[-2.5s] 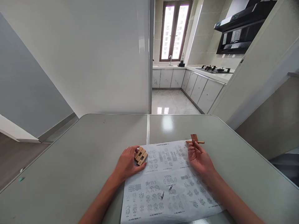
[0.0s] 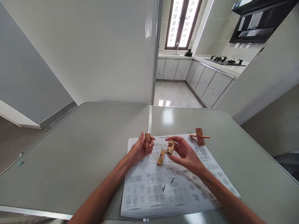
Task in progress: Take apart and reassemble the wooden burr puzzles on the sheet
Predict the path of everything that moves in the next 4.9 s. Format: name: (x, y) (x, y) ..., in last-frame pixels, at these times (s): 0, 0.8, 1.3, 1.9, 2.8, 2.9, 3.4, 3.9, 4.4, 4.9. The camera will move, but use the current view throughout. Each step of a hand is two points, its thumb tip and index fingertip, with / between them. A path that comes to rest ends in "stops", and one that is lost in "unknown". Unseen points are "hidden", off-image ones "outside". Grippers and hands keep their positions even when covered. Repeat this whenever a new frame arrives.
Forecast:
light wooden burr puzzle: (148, 141) (157, 143) (162, 145) (164, 144) (163, 147) (163, 148) (162, 149) (151, 138) (155, 141) (159, 147)
light notched wooden puzzle piece: (161, 157) (161, 157) (161, 157) (161, 157) (161, 157) (161, 157) (161, 157) (159, 161) (166, 146) (164, 147)
left hand: (147, 133)/(154, 141) (156, 142)/(161, 147) (161, 148)/(167, 145) (164, 151)/(169, 148) (165, 155)/(163, 162) (166, 158)/(163, 160) (166, 161)/(164, 144) (157, 147)/(151, 133) (161, 152)/(155, 135) (164, 157)/(160, 142)
right hand: (169, 156)/(170, 141) (170, 145)/(167, 144) (165, 151)/(167, 149) (167, 149)/(169, 148) (167, 151)/(164, 143) (167, 151)/(163, 144) (165, 151)/(162, 144) (160, 169)/(157, 153) (172, 145)/(167, 142) (168, 148)/(163, 143)

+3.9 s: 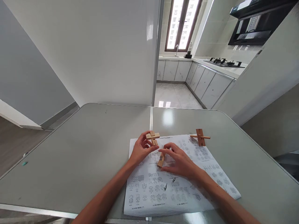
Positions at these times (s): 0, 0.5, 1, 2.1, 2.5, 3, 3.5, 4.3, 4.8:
light wooden burr puzzle: (153, 138) (157, 141) (161, 147) (163, 146) (180, 132) (185, 133) (187, 133) (190, 131) (190, 131)
light notched wooden puzzle piece: (162, 159) (168, 144) (166, 145) hidden hidden hidden hidden hidden hidden
left hand: (159, 147)/(153, 133) (162, 152)/(156, 135) (165, 157)/(162, 142) (165, 156)/(161, 137) (160, 146)/(157, 138) (158, 143)/(157, 140) (157, 142)/(157, 141) stops
right hand: (162, 169)/(158, 152) (173, 144)/(168, 142) (170, 148)/(164, 143) (170, 144)/(165, 154) (182, 136)/(182, 137) (183, 137)/(186, 137) (186, 135)/(187, 137) (171, 145)/(170, 149) (193, 131)/(185, 138)

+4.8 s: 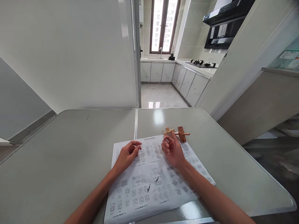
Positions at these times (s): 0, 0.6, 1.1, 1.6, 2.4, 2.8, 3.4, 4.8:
reddish-brown wooden cross puzzle: (182, 134) (181, 132) (179, 129) (157, 143) (147, 156) (145, 152) stops
left hand: (141, 146)/(141, 147) (140, 147)/(141, 147) (139, 146)/(141, 147) (143, 150)/(141, 146) (150, 172)/(148, 145) (150, 165)/(146, 143) stops
right hand: (172, 132)/(166, 140) (181, 130)/(175, 135) (173, 130)/(166, 137) (155, 149)/(156, 158) (150, 158)/(154, 165) (151, 156)/(150, 156) (152, 150)/(157, 159) (153, 149)/(159, 156)

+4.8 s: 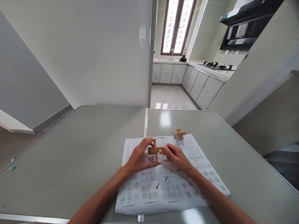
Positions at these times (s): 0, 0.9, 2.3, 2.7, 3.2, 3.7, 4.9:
reddish-brown wooden cross puzzle: (156, 151) (153, 146) (142, 139) (145, 142) (151, 147) (147, 139) (151, 150)
left hand: (161, 165)/(157, 140) (158, 154)/(151, 136) (141, 137)/(142, 148) (149, 143)/(145, 153) (154, 149)/(148, 162) (144, 137)/(143, 147) (151, 145)/(159, 152)
right hand: (164, 147)/(169, 155) (158, 156)/(155, 158) (164, 147)/(163, 152) (165, 147)/(163, 148) (159, 155)/(159, 156) (162, 151)/(163, 154) (159, 156)/(157, 159)

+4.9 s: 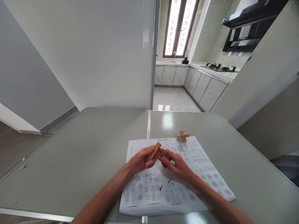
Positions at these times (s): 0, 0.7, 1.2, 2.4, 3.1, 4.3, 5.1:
reddish-brown wooden cross puzzle: (155, 151) (154, 152) (147, 145) (160, 159) (156, 153) (138, 145) (135, 146)
left hand: (155, 146)/(162, 154) (155, 148)/(161, 152) (148, 141)/(154, 144) (162, 162)/(162, 155) (161, 161)/(159, 149) (149, 147)/(145, 140) (152, 148)/(147, 137)
right hand: (162, 158)/(161, 160) (164, 157)/(160, 157) (165, 156)/(166, 161) (166, 150)/(162, 150) (169, 147)/(166, 144) (179, 140)/(180, 134) (180, 140)/(179, 137)

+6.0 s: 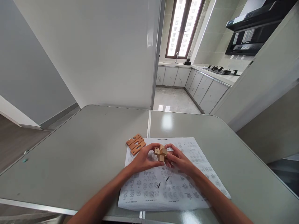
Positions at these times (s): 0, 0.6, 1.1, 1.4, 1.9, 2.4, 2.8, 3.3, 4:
left hand: (164, 165)/(162, 147) (164, 166)/(160, 150) (164, 166)/(160, 151) (165, 168)/(160, 150) (163, 157)/(162, 149) (159, 150)/(160, 147) (159, 151)/(160, 148) (157, 147)/(157, 146) (156, 147)/(157, 143)
right hand: (168, 153)/(165, 152) (162, 161)/(162, 160) (162, 161)/(162, 160) (161, 160)/(162, 156) (160, 159)/(159, 148) (160, 160)/(159, 150) (161, 163)/(158, 153) (165, 154)/(162, 147) (162, 155)/(163, 144)

